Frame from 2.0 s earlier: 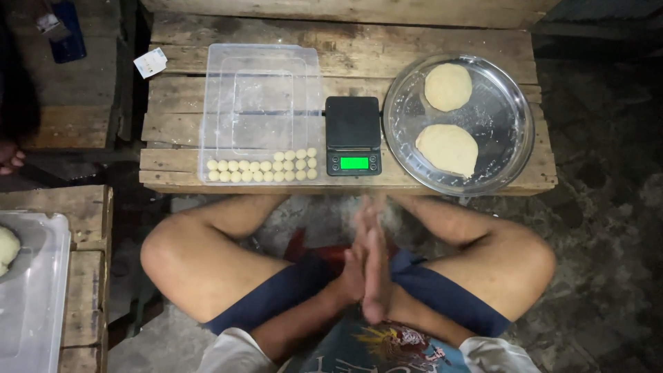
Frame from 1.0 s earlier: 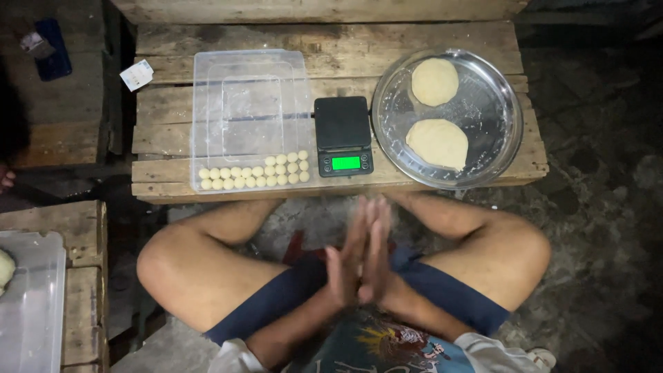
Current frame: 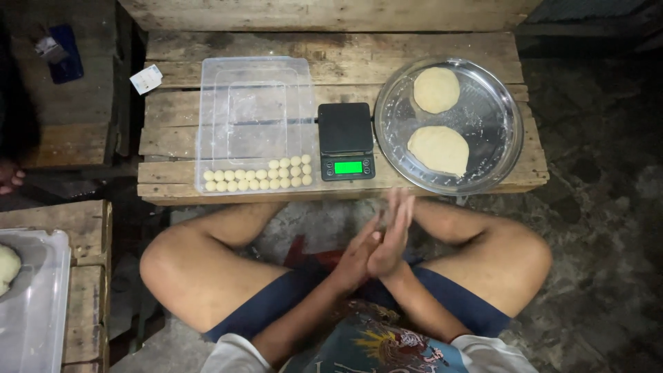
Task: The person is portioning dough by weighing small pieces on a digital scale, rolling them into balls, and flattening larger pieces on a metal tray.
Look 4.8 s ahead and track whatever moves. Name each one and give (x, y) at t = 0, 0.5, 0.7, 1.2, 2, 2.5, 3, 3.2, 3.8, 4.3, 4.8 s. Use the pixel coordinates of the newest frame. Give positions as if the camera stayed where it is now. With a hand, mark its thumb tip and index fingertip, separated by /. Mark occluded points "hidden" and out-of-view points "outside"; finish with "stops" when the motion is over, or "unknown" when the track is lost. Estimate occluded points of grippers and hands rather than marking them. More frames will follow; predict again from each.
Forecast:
small dough ball: hidden hidden hidden hidden (249, 170) (263, 161) (266, 161) (267, 162) stops
left hand: (377, 235)/(382, 213) (359, 221)/(355, 190) (369, 238)/(382, 222) (334, 305)/(331, 240) (257, 170)/(249, 165) (263, 159)/(261, 157) (269, 168)/(271, 160) (288, 175)/(275, 149) (380, 193)/(381, 164) (435, 177)/(453, 151) (432, 177)/(455, 149)
right hand: (375, 226)/(407, 196) (351, 270)/(363, 231) (367, 242)/(391, 204) (354, 263)/(363, 213) (477, 207)/(504, 184) (466, 200)/(481, 178) (467, 199)/(482, 178) (487, 184)/(503, 168) (461, 172)/(472, 163) (458, 172)/(456, 156) (451, 175)/(458, 161)

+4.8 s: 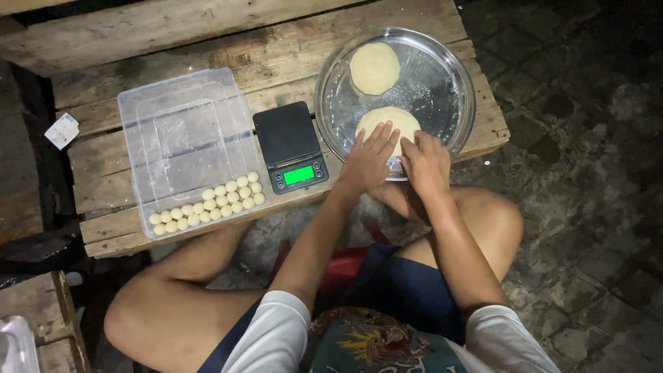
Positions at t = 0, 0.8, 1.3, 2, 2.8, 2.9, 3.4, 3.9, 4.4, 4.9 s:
small dough piece: hidden hidden hidden (435, 156) (382, 162) (372, 164) (363, 173) (285, 142) (293, 146) (297, 145)
left hand: (384, 165)/(398, 131) (389, 163)/(407, 134) (393, 164)/(412, 137) (398, 160)/(413, 134) (377, 163)/(375, 157) (369, 166)/(366, 162) (362, 177)/(358, 173) (284, 147)/(273, 128) (288, 143)/(290, 135) (336, 251)/(339, 249)
right hand: (400, 158)/(403, 143) (405, 151)/(413, 141) (407, 153)/(414, 141) (440, 151)/(440, 144) (384, 170)/(397, 143) (374, 172)/(398, 143) (375, 171)/(370, 166) (397, 161)/(403, 140) (398, 160)/(405, 139) (406, 160)/(421, 140)

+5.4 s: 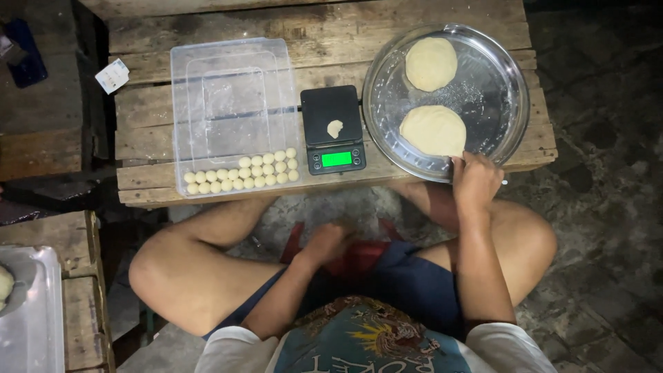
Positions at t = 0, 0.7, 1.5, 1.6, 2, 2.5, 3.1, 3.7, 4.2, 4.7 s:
right hand: (453, 160)/(463, 156) (463, 161)/(468, 162) (464, 149)/(463, 148) (441, 146)/(443, 146) (363, 134)/(363, 131) (332, 132)/(330, 132) (378, 119)/(375, 112) (372, 236)/(374, 229) (444, 158)/(458, 144) (449, 157)/(457, 154)

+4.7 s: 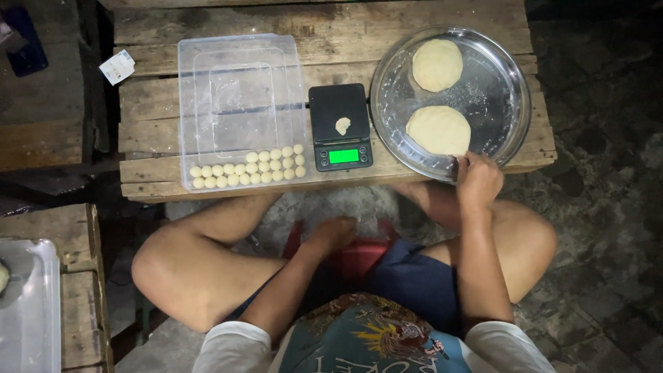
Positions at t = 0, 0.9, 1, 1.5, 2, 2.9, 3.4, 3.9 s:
right hand: (458, 158)/(465, 155) (484, 155)/(483, 155) (494, 149)/(492, 152) (373, 132)/(373, 131) (351, 122)/(344, 124) (455, 127)/(459, 113) (464, 160)/(468, 159) (410, 147)/(411, 143)

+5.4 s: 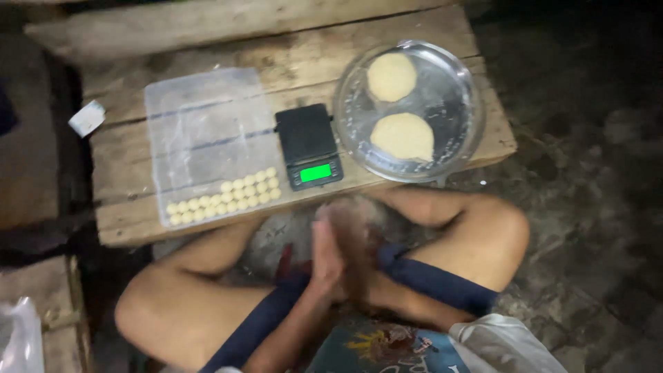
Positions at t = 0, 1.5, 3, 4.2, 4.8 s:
left hand: (337, 214)/(340, 201) (328, 281)/(338, 220) (354, 248)/(355, 215) (331, 262)/(332, 226) (273, 223)/(269, 213)
right hand: (316, 294)/(314, 231) (366, 320)/(362, 243) (355, 285)/(367, 241) (334, 267)/(346, 227) (357, 247)/(373, 192)

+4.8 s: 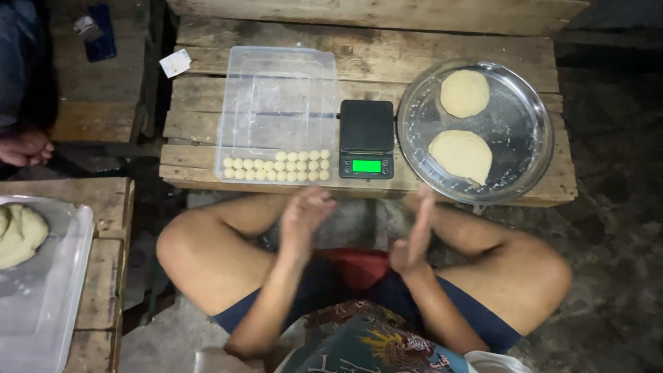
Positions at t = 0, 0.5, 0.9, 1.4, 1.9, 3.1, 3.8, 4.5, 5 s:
small dough piece: hidden (257, 147) (270, 154) stops
small dough piece: hidden hidden hidden hidden hidden hidden hidden (494, 198) (457, 175)
left hand: (318, 202)/(316, 192) (267, 148)/(265, 143) (272, 155)/(271, 152) (288, 171)/(272, 149) (355, 197)/(350, 189) (465, 189)/(491, 166) (468, 194)/(493, 171) (464, 191)/(491, 166) (448, 178)/(446, 171)
right hand: (397, 245)/(425, 198) (421, 207)/(448, 180) (418, 205)/(444, 180) (434, 200)/(461, 176) (479, 185)/(496, 172) (481, 181)/(485, 171) (483, 184)/(484, 184) (493, 196)/(491, 194) (478, 182)/(461, 169)

